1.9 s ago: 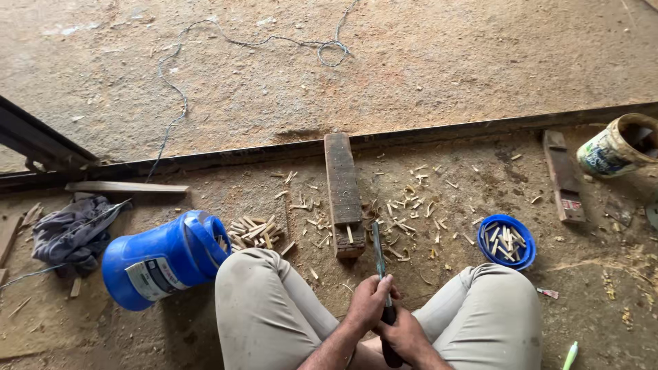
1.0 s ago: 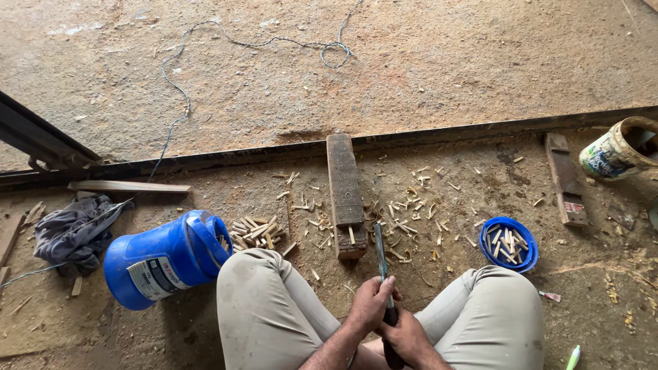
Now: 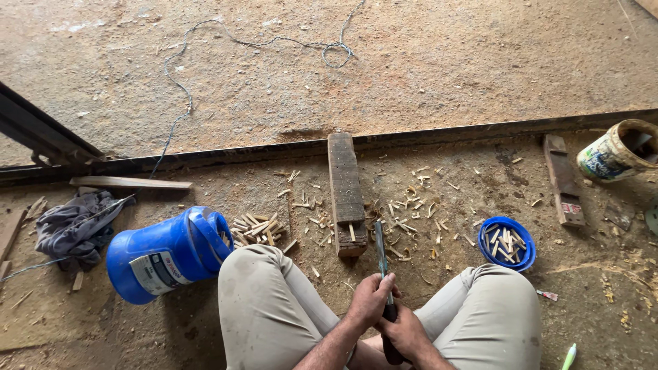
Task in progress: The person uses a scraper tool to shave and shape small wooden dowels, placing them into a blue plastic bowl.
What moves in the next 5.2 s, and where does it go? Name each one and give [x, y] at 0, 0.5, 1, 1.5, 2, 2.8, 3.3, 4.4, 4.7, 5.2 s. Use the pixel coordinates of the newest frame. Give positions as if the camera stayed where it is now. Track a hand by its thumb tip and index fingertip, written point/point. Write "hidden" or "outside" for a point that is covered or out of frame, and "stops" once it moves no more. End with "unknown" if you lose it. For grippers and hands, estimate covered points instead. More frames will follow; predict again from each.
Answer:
wide chisel scraper with dark handle: [386, 287] [385, 286] [385, 286] [384, 286] [381, 276] [396, 270] [397, 279] [393, 276] stops
left hand: [392, 275]/[394, 290] [391, 276]/[394, 290] [391, 276]/[393, 291] [390, 276]/[393, 290] [389, 265]/[388, 276] [384, 250]/[382, 266] [280, 234]/[296, 225] [333, 233]/[341, 232] [335, 233]/[343, 233] [339, 236]/[345, 235]
right hand: [371, 317]/[376, 313] [371, 316]/[376, 314] [371, 317]/[376, 314] [370, 316]/[376, 314] [370, 304]/[377, 309] [393, 295]/[393, 293] [393, 306]/[393, 298] [389, 305]/[388, 297] stops

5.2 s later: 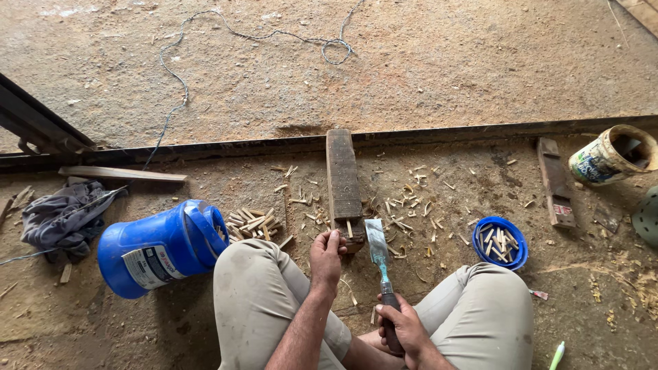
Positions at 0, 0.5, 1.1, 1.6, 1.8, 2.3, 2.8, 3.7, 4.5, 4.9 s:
left hand: [334, 233]/[340, 233] [336, 234]/[342, 235] [339, 237]/[344, 239] [319, 228]/[329, 230] [325, 232]/[332, 235] [316, 231]/[331, 232] [290, 238]/[312, 238] [297, 236]/[315, 238] [300, 230]/[317, 232] [292, 231]/[315, 231]

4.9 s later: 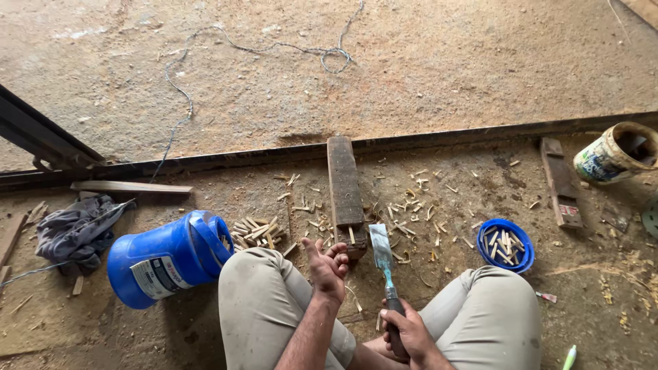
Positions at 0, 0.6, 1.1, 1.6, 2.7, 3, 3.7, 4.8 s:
wide chisel scraper with dark handle: [389, 283] [387, 284] [387, 280] [387, 281] [382, 285] [380, 283] [370, 266] [349, 272]
left hand: [300, 241]/[323, 239] [306, 241]/[324, 242] [327, 237]/[334, 253] [332, 241]/[340, 254] [336, 243]/[343, 254] [335, 241]/[342, 253] [343, 243]/[346, 249] [339, 238]/[345, 245]
right hand: [385, 312]/[384, 303] [383, 313]/[383, 305] [383, 309]/[382, 301] [383, 311]/[382, 303] [378, 314]/[378, 307] [376, 312]/[375, 306] [367, 296]/[367, 296] [361, 298]/[354, 299]

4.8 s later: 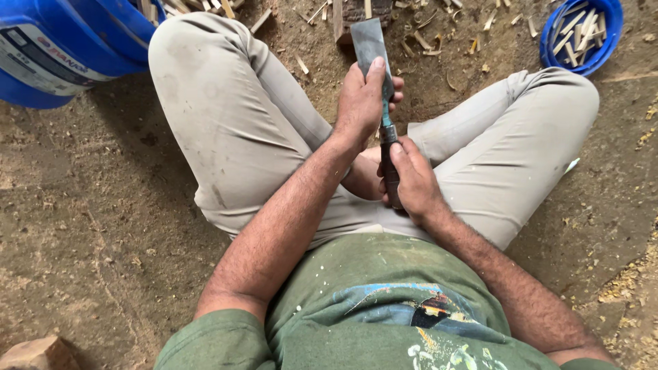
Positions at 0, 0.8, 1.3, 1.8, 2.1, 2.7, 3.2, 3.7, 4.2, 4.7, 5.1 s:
wide chisel scraper with dark handle: [383, 113] [378, 113] [378, 112] [372, 100] [379, 93] [400, 109] [391, 110] [385, 100] [379, 94] [384, 106] [387, 116]
left hand: [377, 61]/[383, 73] [371, 69]/[376, 76] [373, 72]/[378, 82] [373, 77]/[385, 94] [380, 65]/[392, 85] [403, 73]/[410, 87] [392, 71]/[396, 82] [386, 81]/[398, 103] [388, 73]/[393, 103] [390, 80]/[397, 106] [395, 83]/[402, 107]
right hand: [396, 148]/[385, 148] [392, 146]/[379, 155] [391, 142]/[378, 152] [389, 136]/[378, 130] [390, 121]/[376, 115] [416, 137]/[394, 146] [406, 141]/[388, 151] [399, 137]/[385, 131] [388, 127]/[379, 118] [399, 127]/[381, 139] [400, 133]/[382, 154]

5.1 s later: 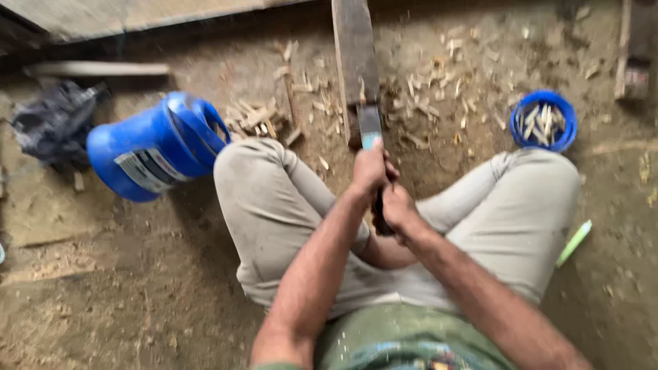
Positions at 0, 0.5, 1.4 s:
wide chisel scraper with dark handle: [374, 161] [384, 163] [402, 160]
left hand: [377, 137]/[386, 154] [346, 129]/[355, 145] [364, 126]/[358, 118]
right hand: [386, 172]/[374, 190] [397, 170]/[381, 184] [405, 177]/[395, 184]

